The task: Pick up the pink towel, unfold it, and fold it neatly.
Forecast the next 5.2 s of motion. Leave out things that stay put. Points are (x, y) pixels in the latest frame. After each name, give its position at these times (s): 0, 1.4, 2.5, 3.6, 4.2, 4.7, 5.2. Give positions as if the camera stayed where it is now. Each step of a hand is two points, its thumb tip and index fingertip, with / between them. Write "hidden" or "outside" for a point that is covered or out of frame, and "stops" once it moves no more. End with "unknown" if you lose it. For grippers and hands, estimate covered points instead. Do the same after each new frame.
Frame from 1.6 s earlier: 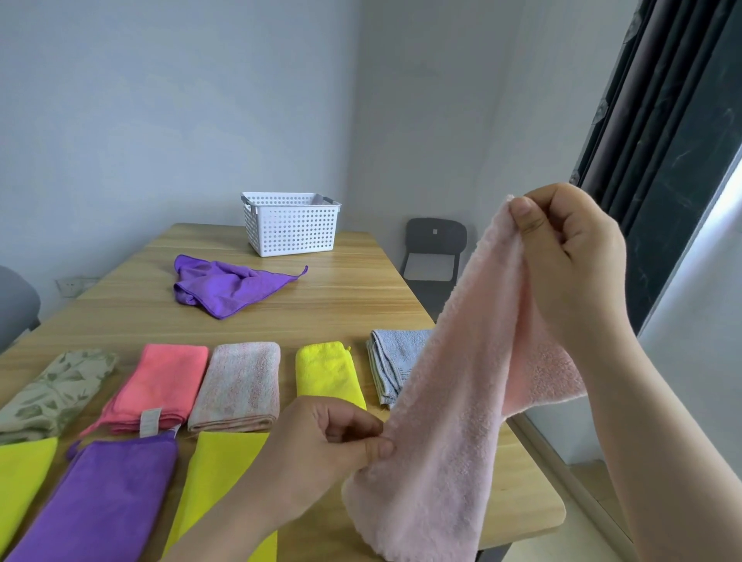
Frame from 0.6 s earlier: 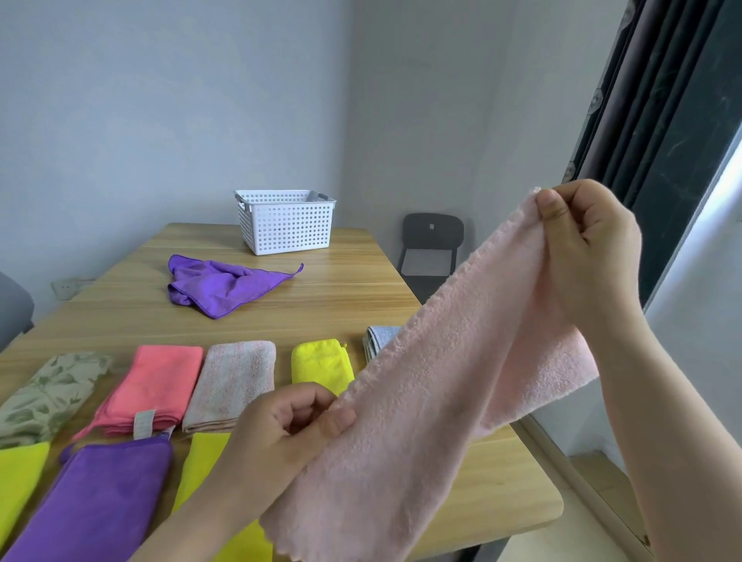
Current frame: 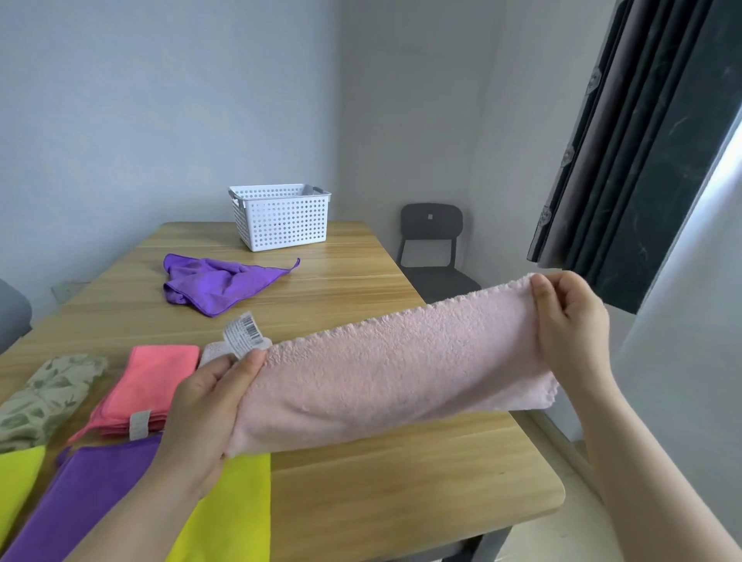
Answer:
light pink fluffy towel: (400, 369) (415, 467) (430, 462) (353, 456) (349, 469) (361, 475) (366, 473)
left hand: (273, 349)/(270, 371) (308, 402)/(302, 391) (401, 445)/(371, 406) (253, 438)/(270, 436) (319, 467)/(326, 440) (305, 491)/(332, 477) (341, 534)/(351, 498)
right hand: (541, 276)/(531, 290) (515, 395)/(522, 410) (523, 378)/(525, 397) (292, 437)/(296, 437) (377, 464)/(374, 450) (420, 529)/(409, 504) (442, 532)/(428, 510)

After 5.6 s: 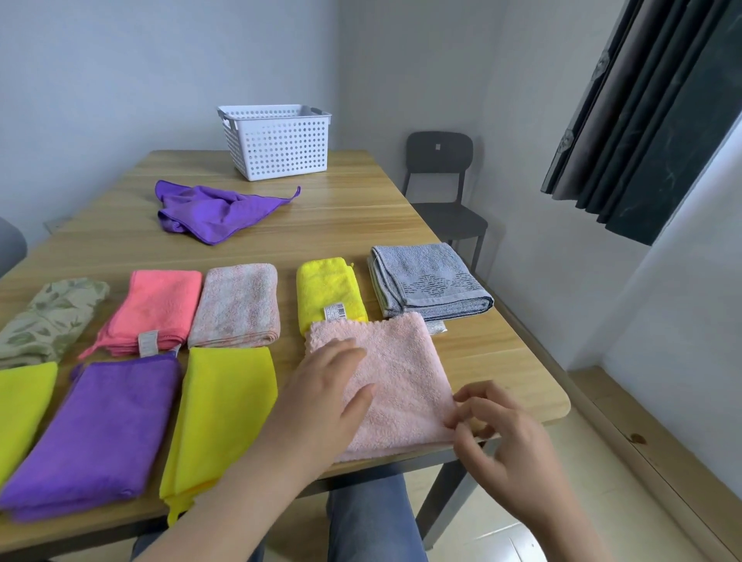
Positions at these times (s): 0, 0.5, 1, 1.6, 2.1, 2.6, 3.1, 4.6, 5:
light pink fluffy towel: (386, 386) (382, 386) (388, 388) (403, 385) (396, 393) (380, 388) (377, 388) (356, 399) (356, 399)
left hand: (379, 379)/(372, 341) (389, 406)/(364, 349) (385, 388)/(368, 335) (423, 395)/(395, 342) (375, 406)/(367, 377) (345, 330)/(321, 374) (337, 333)/(321, 329) (269, 334)/(260, 304) (209, 265)/(207, 250)
right hand: (456, 424)/(453, 434) (424, 386)/(408, 354) (429, 371)/(439, 339) (438, 375)/(444, 386) (412, 375)/(398, 362) (376, 418)/(351, 383) (351, 435)/(352, 422) (323, 325)/(326, 295) (272, 255)/(272, 242)

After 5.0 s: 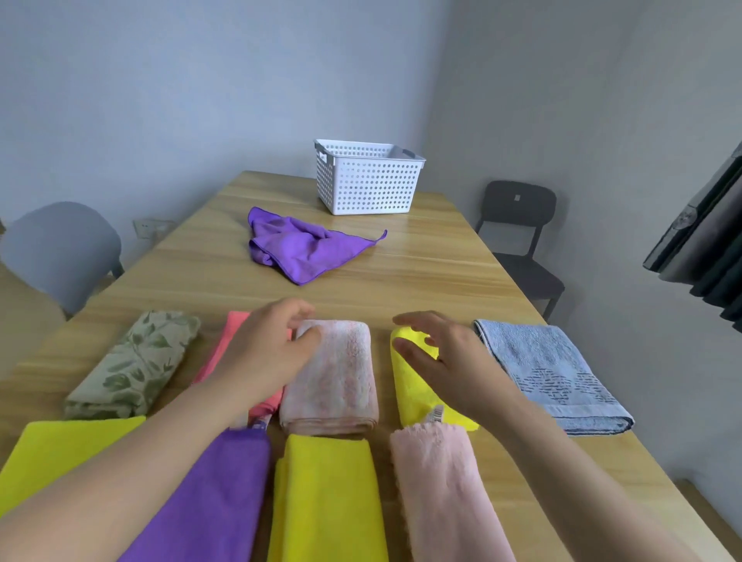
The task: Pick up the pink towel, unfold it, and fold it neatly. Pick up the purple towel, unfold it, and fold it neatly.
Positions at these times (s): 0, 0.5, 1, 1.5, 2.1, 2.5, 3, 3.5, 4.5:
purple towel with hanging loop: (304, 247) (304, 247) (307, 241) (309, 250) (311, 244) (316, 250) (415, 189) (457, 296) (383, 472)
left hand: (318, 329)/(316, 309) (304, 284)/(298, 270) (303, 269)/(304, 273) (311, 295)/(308, 277) (321, 253)/(317, 259) (288, 187)/(283, 195) outside unknown
right hand: (395, 336)/(391, 316) (358, 288)/(357, 276) (363, 287)/(359, 274) (349, 288)/(346, 268) (342, 283)/(338, 263) (409, 247)/(407, 248) outside outside (504, 325)/(511, 340)

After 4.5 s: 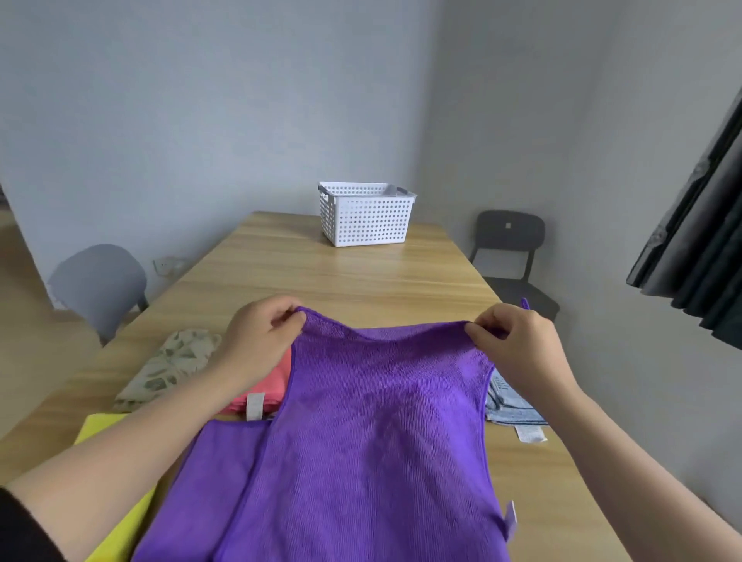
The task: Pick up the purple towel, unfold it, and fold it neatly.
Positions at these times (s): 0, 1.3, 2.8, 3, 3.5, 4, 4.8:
purple towel with hanging loop: (377, 458) (373, 525) (371, 521) (373, 522) (381, 504) (396, 375) (353, 356)
left hand: (306, 312)/(304, 322) outside outside outside (221, 531)/(224, 523) (238, 282)/(238, 293) (224, 251)/(228, 258)
right hand: (471, 327)/(477, 338) outside outside outside (549, 555)/(529, 531) (555, 321)/(549, 286) (503, 331)/(475, 336)

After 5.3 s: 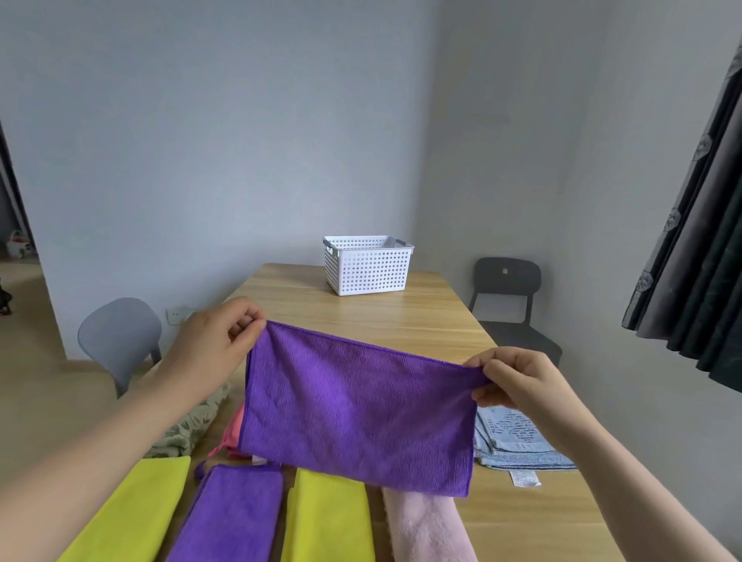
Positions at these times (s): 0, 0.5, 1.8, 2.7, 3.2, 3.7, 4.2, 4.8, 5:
purple towel with hanging loop: (362, 408) (373, 388) (388, 519) (305, 533) (298, 522) (308, 516) (321, 523) stops
left hand: (261, 323)/(267, 324) (248, 310)/(256, 319) (368, 532)/(353, 520) (237, 496)/(255, 487) (238, 487)/(249, 485) (270, 497)/(257, 499) (311, 490)/(309, 455) (308, 516)/(296, 465) (318, 533)/(311, 471)
right hand: (486, 370)/(464, 372) (486, 338)/(492, 361) (475, 477)/(475, 500) (301, 466)/(295, 476) (284, 467)/(278, 493) (315, 529)/(314, 493) outside/(357, 531) outside outside

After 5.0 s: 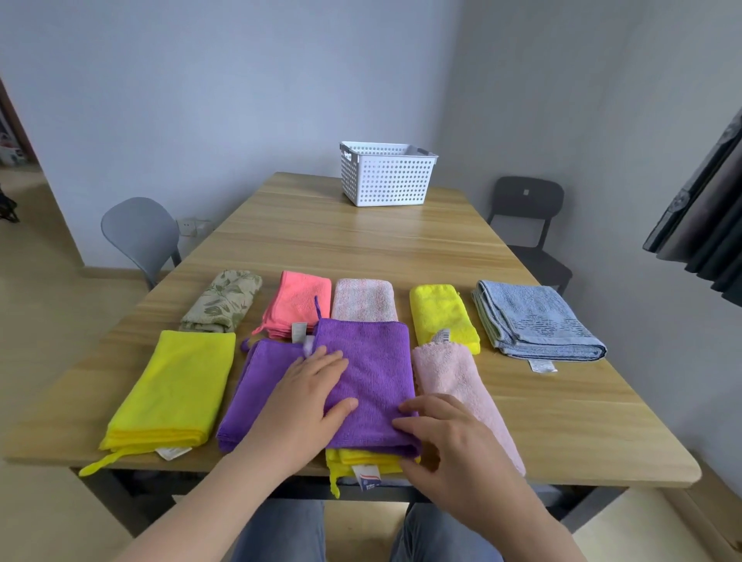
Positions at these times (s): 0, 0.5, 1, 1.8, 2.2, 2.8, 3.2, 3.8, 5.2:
purple towel with hanging loop: (365, 384) (359, 382) (358, 368) (358, 378) (384, 319) (368, 369) (373, 351) (369, 371) (369, 378)
left hand: (367, 390)/(353, 346) (348, 429)/(347, 421) (343, 448)/(350, 371) (308, 414)/(342, 383) (349, 241)/(348, 272) (336, 306)/(331, 327) (334, 316)/(343, 324) (344, 356)/(347, 333) (335, 359)/(309, 343)
right hand: (403, 460)/(389, 438) (418, 433)/(399, 424) (415, 384)/(418, 393) (417, 417)/(391, 397) (456, 235)/(431, 247) (422, 301)/(413, 314) (423, 310)/(404, 309) (406, 358)/(391, 338) (394, 376)/(388, 338)

